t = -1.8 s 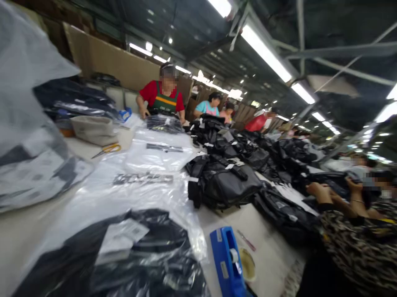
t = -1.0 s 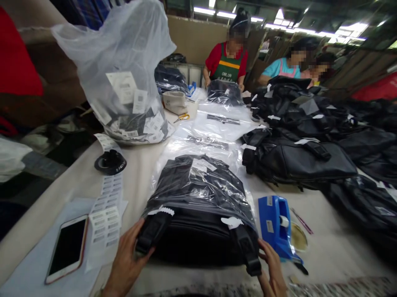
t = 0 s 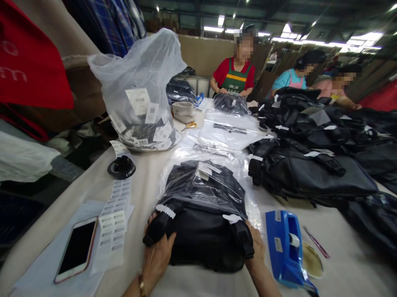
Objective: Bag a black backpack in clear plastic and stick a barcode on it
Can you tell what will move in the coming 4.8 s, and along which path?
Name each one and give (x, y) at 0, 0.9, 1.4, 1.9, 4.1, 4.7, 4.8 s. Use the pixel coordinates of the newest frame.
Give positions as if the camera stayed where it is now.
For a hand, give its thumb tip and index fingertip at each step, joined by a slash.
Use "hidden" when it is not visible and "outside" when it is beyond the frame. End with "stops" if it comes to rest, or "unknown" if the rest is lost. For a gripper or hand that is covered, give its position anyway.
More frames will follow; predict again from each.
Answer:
black backpack: (200, 216) (201, 213) (204, 212) (205, 214) (206, 209) (198, 213) (198, 213)
clear plastic packing bag: (203, 191) (205, 192) (205, 194) (208, 194) (201, 202) (202, 206) (202, 206)
right hand: (246, 234)/(241, 225) (233, 239)/(232, 228) (218, 240)/(219, 223) (218, 240)/(219, 223) (180, 248)/(174, 245) (258, 232)/(254, 226) (258, 232)/(253, 229)

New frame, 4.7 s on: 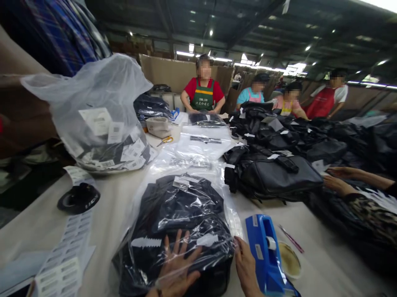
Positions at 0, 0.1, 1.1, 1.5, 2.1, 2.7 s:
black backpack: (179, 234) (178, 234) (180, 234) (181, 232) (185, 215) (183, 215)
clear plastic packing bag: (180, 226) (180, 226) (181, 221) (183, 216) (185, 200) (184, 200)
left hand: (197, 271)/(202, 246) (197, 270)/(202, 246) (173, 283)/(193, 271) (170, 273)/(193, 250) (171, 242)/(193, 219) (174, 239)/(194, 219)
right hand: (237, 243)/(234, 237) (238, 243)/(234, 240) (226, 258)/(223, 255) (228, 256)/(229, 259) (232, 227)/(227, 223) (208, 232)/(203, 237)

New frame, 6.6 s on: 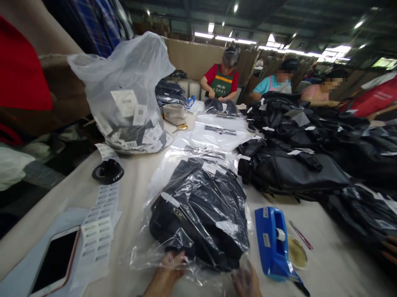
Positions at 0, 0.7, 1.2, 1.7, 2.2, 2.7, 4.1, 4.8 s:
black backpack: (200, 213) (195, 208) (189, 203) (187, 200) stops
clear plastic packing bag: (197, 216) (193, 211) (186, 209) (187, 207) (184, 213) (185, 210) (188, 207) (188, 199)
right hand: (238, 273)/(247, 255) (258, 234)/(255, 224) (264, 233)/(263, 221) (202, 264)/(196, 252) (218, 252)/(212, 240) (240, 263)/(242, 253) (213, 274)/(206, 267) (215, 256)/(208, 259)

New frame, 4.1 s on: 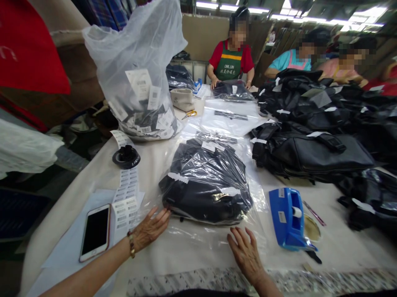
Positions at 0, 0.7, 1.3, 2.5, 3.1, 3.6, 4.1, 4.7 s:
clear plastic packing bag: (207, 188) (207, 181) (206, 180) (207, 178) stops
left hand: (162, 223)/(169, 221) (164, 218)/(164, 223) (162, 215)/(165, 221) (169, 208)/(167, 211) (173, 204)/(169, 208) (177, 201)/(186, 200) (200, 210)/(204, 206) (201, 211)/(216, 211)
right hand: (235, 244)/(228, 239) (237, 229)/(230, 232) (233, 225)/(226, 227) (235, 222)/(235, 226) (233, 216)/(227, 215) (231, 210)/(227, 212) (232, 211)/(227, 212) (248, 228)/(239, 220)

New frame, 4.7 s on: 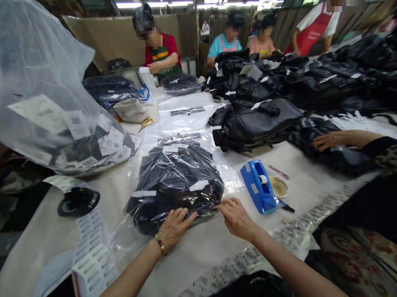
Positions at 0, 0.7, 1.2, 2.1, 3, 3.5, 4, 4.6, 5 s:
left hand: (182, 221)/(196, 214) (188, 220)/(196, 213) (189, 219)/(196, 214) (189, 220)/(196, 214) (194, 226)/(197, 215) (195, 227)/(196, 215) (195, 227)/(196, 215) (196, 227)/(197, 214) (145, 244)/(153, 234)
right hand: (227, 216)/(217, 213) (231, 198)/(235, 203) (274, 197)/(273, 196) (282, 222)/(280, 224) (235, 240)/(240, 244) (212, 209)/(211, 214) (208, 203)/(207, 205) (196, 217)/(198, 218) (199, 217)/(196, 213)

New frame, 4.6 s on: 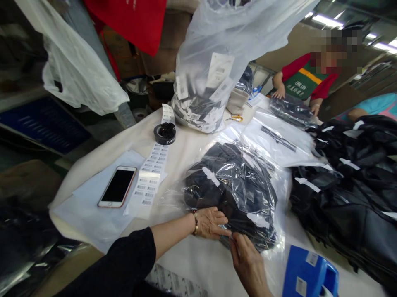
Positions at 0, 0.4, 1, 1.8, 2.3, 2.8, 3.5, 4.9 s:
left hand: (221, 241)/(230, 233) (187, 211)/(195, 209) (187, 193)/(177, 195) unknown
right hand: (236, 240)/(234, 241) (229, 237)/(230, 231) (229, 238)/(228, 231) outside outside unknown

